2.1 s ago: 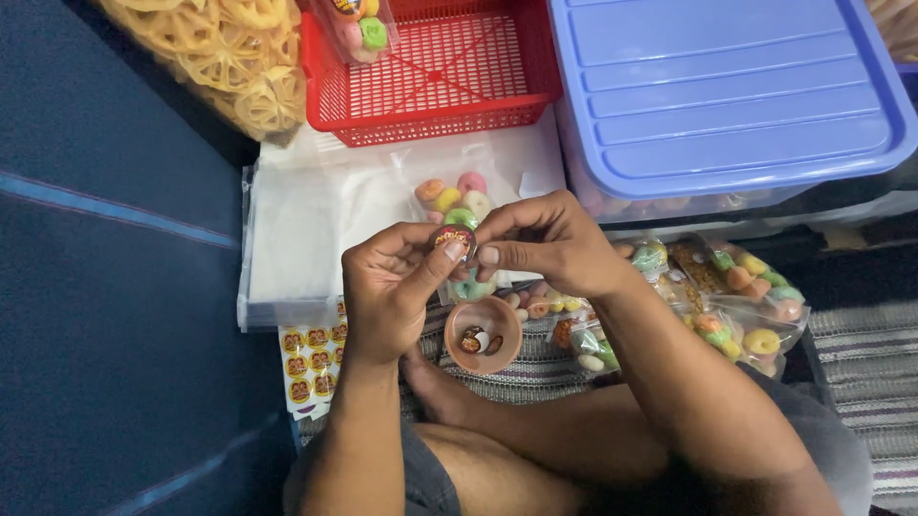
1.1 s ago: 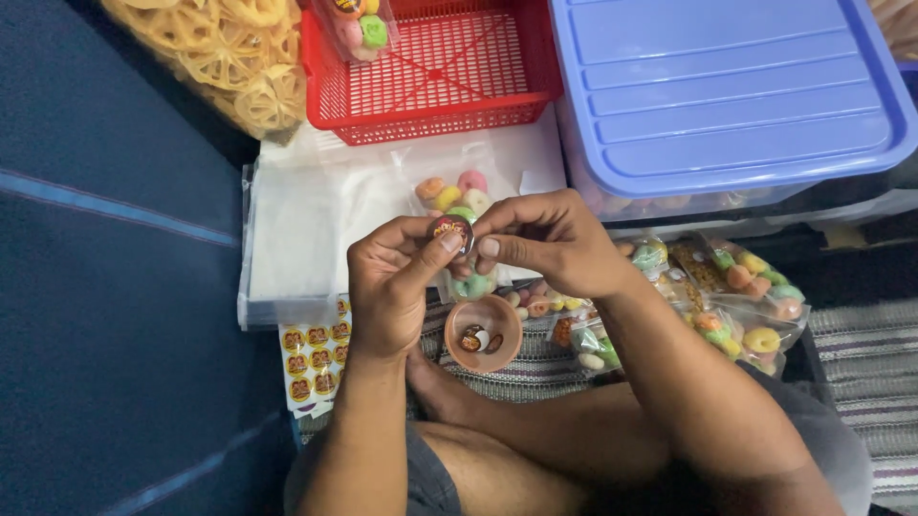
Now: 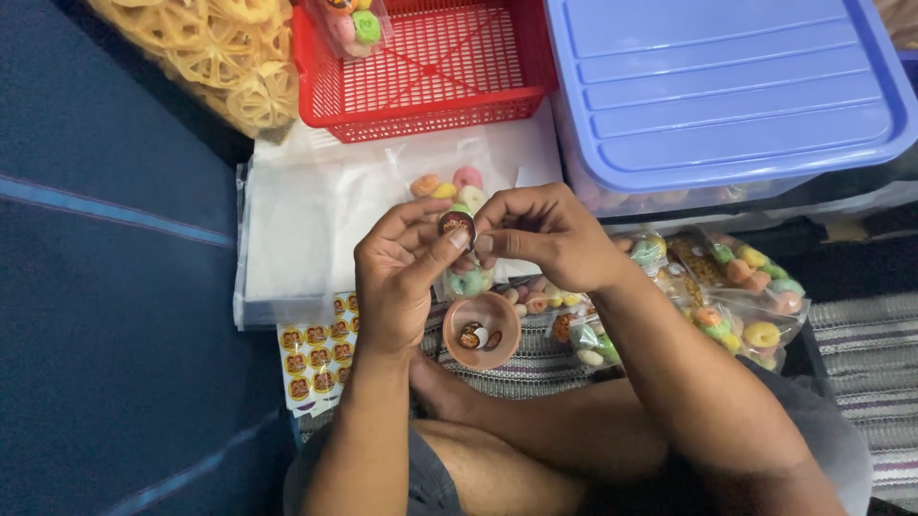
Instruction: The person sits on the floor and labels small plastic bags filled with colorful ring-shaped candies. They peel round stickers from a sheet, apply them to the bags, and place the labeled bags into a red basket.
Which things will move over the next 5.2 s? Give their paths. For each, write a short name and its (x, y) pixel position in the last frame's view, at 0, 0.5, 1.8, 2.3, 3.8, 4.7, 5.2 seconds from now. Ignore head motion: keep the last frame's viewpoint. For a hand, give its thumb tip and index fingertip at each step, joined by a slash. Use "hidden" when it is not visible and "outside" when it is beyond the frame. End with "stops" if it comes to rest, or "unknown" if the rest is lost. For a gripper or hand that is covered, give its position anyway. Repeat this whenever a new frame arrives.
round brown logo sticker: (456, 228) (464, 224) (467, 207) (464, 205) (469, 218) (431, 203) (348, 189)
white sticker backing piece: hidden hidden hidden hidden hidden (492, 188) (450, 222)
left hand: (466, 233)/(455, 206) (466, 238)/(461, 230) (451, 229)/(456, 221) (452, 233)/(457, 226) (455, 228)/(463, 231) (403, 216)/(414, 220) (325, 208)/(335, 208)
right hand: (472, 244)/(469, 247) (464, 242)/(467, 244) (469, 230)/(472, 230) (466, 230)/(465, 224) (472, 233)/(477, 230) (505, 188)/(504, 198) (469, 224)/(469, 224)

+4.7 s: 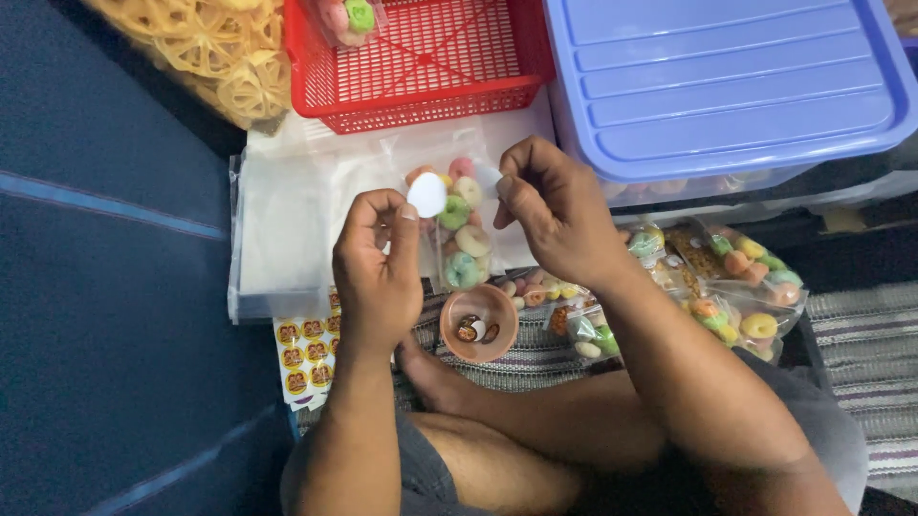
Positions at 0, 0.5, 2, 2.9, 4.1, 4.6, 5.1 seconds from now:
round brown logo sticker: (426, 195) (341, 181) (384, 173) (482, 204) (448, 217) (470, 235) (467, 164)
white sticker backing piece: (488, 179) (444, 215) hidden hidden hidden (360, 224) (360, 224)
left hand: (397, 209)/(409, 213) (318, 200)/(329, 201) (355, 192)/(364, 185) (461, 222)/(438, 193) (439, 223)/(440, 232) (466, 252)/(459, 249) (458, 221)/(392, 208)
right hand: (501, 180)/(500, 190) (465, 216)/(465, 216) (432, 195)/(417, 191) (491, 196)/(488, 198) (472, 209)/(474, 175) (480, 239)/(477, 230) (493, 198)/(486, 163)

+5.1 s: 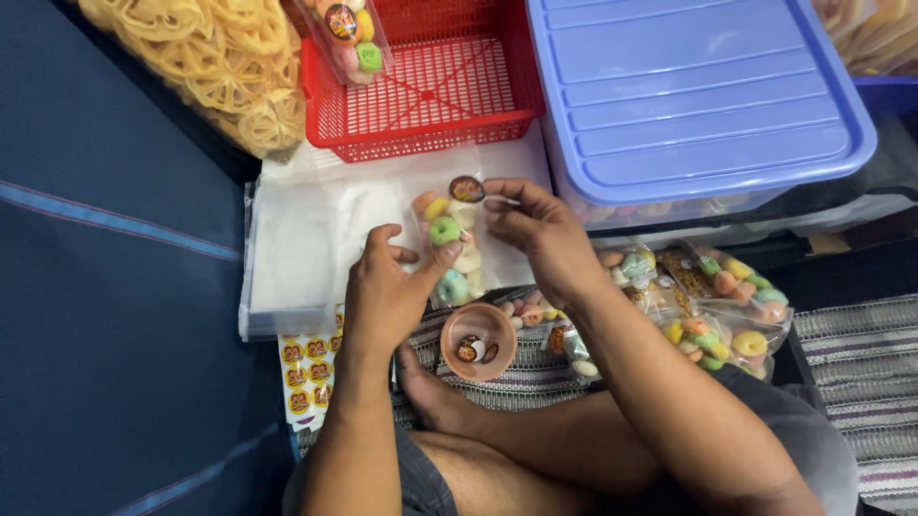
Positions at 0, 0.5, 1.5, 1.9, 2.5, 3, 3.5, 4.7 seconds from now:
clear bag of ring candies: (446, 229) (423, 203) (430, 194) (425, 194) (418, 191) (418, 192) (417, 192) (447, 208)
round brown logo sticker: (466, 189) (477, 193) (455, 225) (451, 224) (449, 224) (448, 225) (449, 228) (466, 245)
left hand: (457, 241)/(395, 231) (488, 242)/(438, 217) (485, 252)/(439, 189) (478, 254)/(434, 189) (466, 247)/(425, 186) (462, 240)/(421, 186) (455, 238)/(422, 191) (467, 246)/(443, 198)
right hand: (490, 220)/(483, 189) (497, 206)/(486, 190) (465, 230)/(478, 199) (464, 231)/(481, 201) (461, 230)/(483, 205) (464, 226)/(488, 206) (462, 232)/(489, 211) (455, 242)/(482, 196)

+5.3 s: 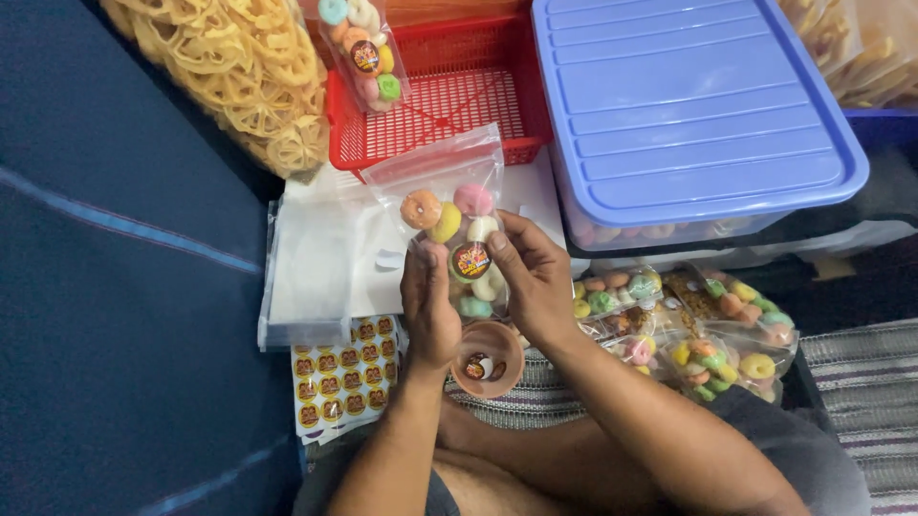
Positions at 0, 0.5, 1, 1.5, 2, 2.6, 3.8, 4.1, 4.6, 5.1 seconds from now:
clear bag of ring candies: (452, 224) (447, 218) (435, 215) (438, 211) (436, 45) (438, 26) (429, 77) stops
round brown logo sticker: (469, 259) (466, 252) (455, 240) (459, 242) (451, 92) (449, 50) (423, 35) hidden hidden hidden
left hand: (432, 254)/(448, 243) (431, 252)/(451, 245) (440, 253)/(437, 222) (446, 240)/(441, 217) (415, 223)/(397, 192) (442, 223)/(431, 205) (469, 245)/(468, 237) (507, 353)/(509, 356) (458, 369)/(458, 370) (473, 365)/(470, 344)
right hand: (494, 232)/(484, 214) (493, 225)/(481, 207) (470, 252)/(469, 210) (480, 246)/(472, 218) (432, 139)/(461, 95) (439, 92)/(460, 51) (437, 149)/(441, 115) (524, 353)/(522, 351) (474, 373)/(483, 376) (478, 372)/(487, 368)

